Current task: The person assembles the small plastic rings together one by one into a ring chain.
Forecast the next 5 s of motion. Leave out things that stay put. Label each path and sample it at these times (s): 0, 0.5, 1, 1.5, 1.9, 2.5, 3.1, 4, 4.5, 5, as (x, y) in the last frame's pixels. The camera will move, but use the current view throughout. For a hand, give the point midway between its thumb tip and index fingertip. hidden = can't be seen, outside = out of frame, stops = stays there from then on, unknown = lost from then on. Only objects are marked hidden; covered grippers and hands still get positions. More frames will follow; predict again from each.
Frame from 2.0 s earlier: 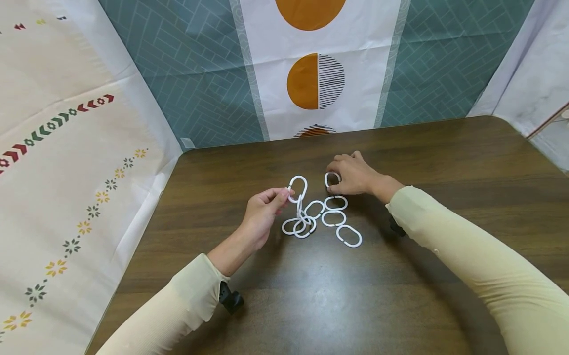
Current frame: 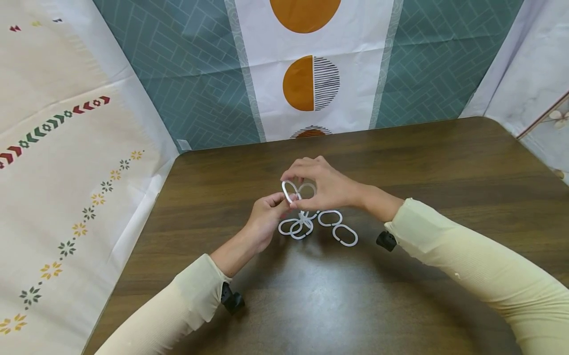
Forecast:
white plastic C-ring: (331, 203) (331, 203) (331, 203) (331, 203) (331, 203) (331, 203) (334, 203) (339, 181) (334, 171) (323, 172)
left hand: (296, 200) (294, 201) (288, 191) (290, 191) (287, 190) (286, 191) (286, 193) (289, 192) stops
right hand: (283, 195) (288, 194) (290, 190) (288, 192) (313, 174) (330, 197) (328, 205) (340, 179) (337, 168) (325, 170)

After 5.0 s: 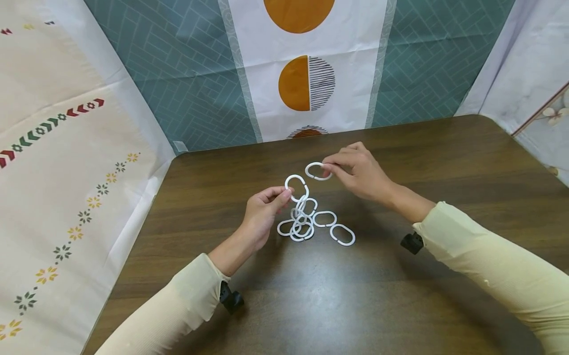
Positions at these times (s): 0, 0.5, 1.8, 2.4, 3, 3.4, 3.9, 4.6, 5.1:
white plastic C-ring: (297, 188) (296, 189) (300, 191) (294, 197) (292, 201) stops
white plastic C-ring: (318, 172) (308, 177) (296, 177) (293, 180) (291, 181) stops
left hand: (289, 192) (289, 193) (294, 191) (284, 186) stops
right hand: (321, 169) (310, 175) (299, 176) (301, 188) (330, 215) (334, 237) (334, 240) (338, 236) (339, 236)

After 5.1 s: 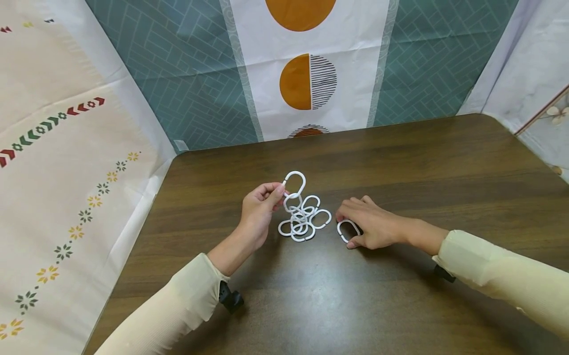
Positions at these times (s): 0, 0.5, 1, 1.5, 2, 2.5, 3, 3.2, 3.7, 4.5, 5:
white plastic C-ring: (294, 184) (298, 185) (304, 189) (308, 193) (308, 197) (306, 202) (303, 204) hidden hidden hidden hidden
white plastic C-ring: (349, 232) (347, 218) (333, 186) (312, 186) (311, 189) (311, 183) (305, 185) (303, 186) (294, 182) stops
left hand: (282, 188) (286, 189) (291, 193) (294, 195) (295, 198) (294, 195) (299, 194) (298, 194) (286, 188) stops
right hand: (340, 236) (338, 222) (324, 188) (304, 188) (303, 191) (302, 184) (297, 187) (298, 187) (323, 194) (321, 219) (328, 216)

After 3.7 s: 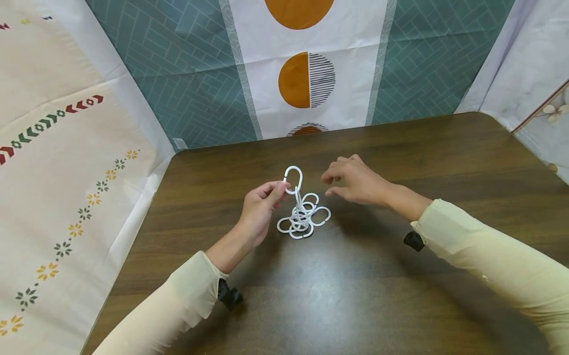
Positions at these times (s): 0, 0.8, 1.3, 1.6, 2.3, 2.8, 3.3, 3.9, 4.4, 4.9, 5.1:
white plastic C-ring: (293, 179) (293, 183) (293, 184) (294, 184) (304, 192) (305, 193) (300, 191) hidden hidden hidden hidden
white plastic C-ring: (320, 216) (319, 215) (324, 210) (326, 198) (324, 178) (303, 184) (306, 185) (305, 193) (292, 182) stops
left hand: (285, 186) (285, 188) (285, 190) (285, 190) (296, 197) (300, 201) (294, 193) (291, 193) (285, 189) stops
right hand: (322, 192) (320, 217) (327, 213) (328, 201) (326, 180) (306, 185) (309, 187) (306, 192) (318, 182) (306, 200) (311, 201)

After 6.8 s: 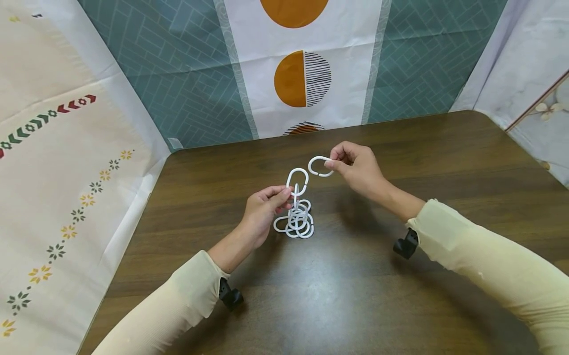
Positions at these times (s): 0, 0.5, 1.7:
white plastic C-ring: (298, 181) (301, 184) (290, 199)
white plastic C-ring: (321, 167) (305, 176) (288, 182)
right hand: (327, 163) (311, 172) (306, 170)

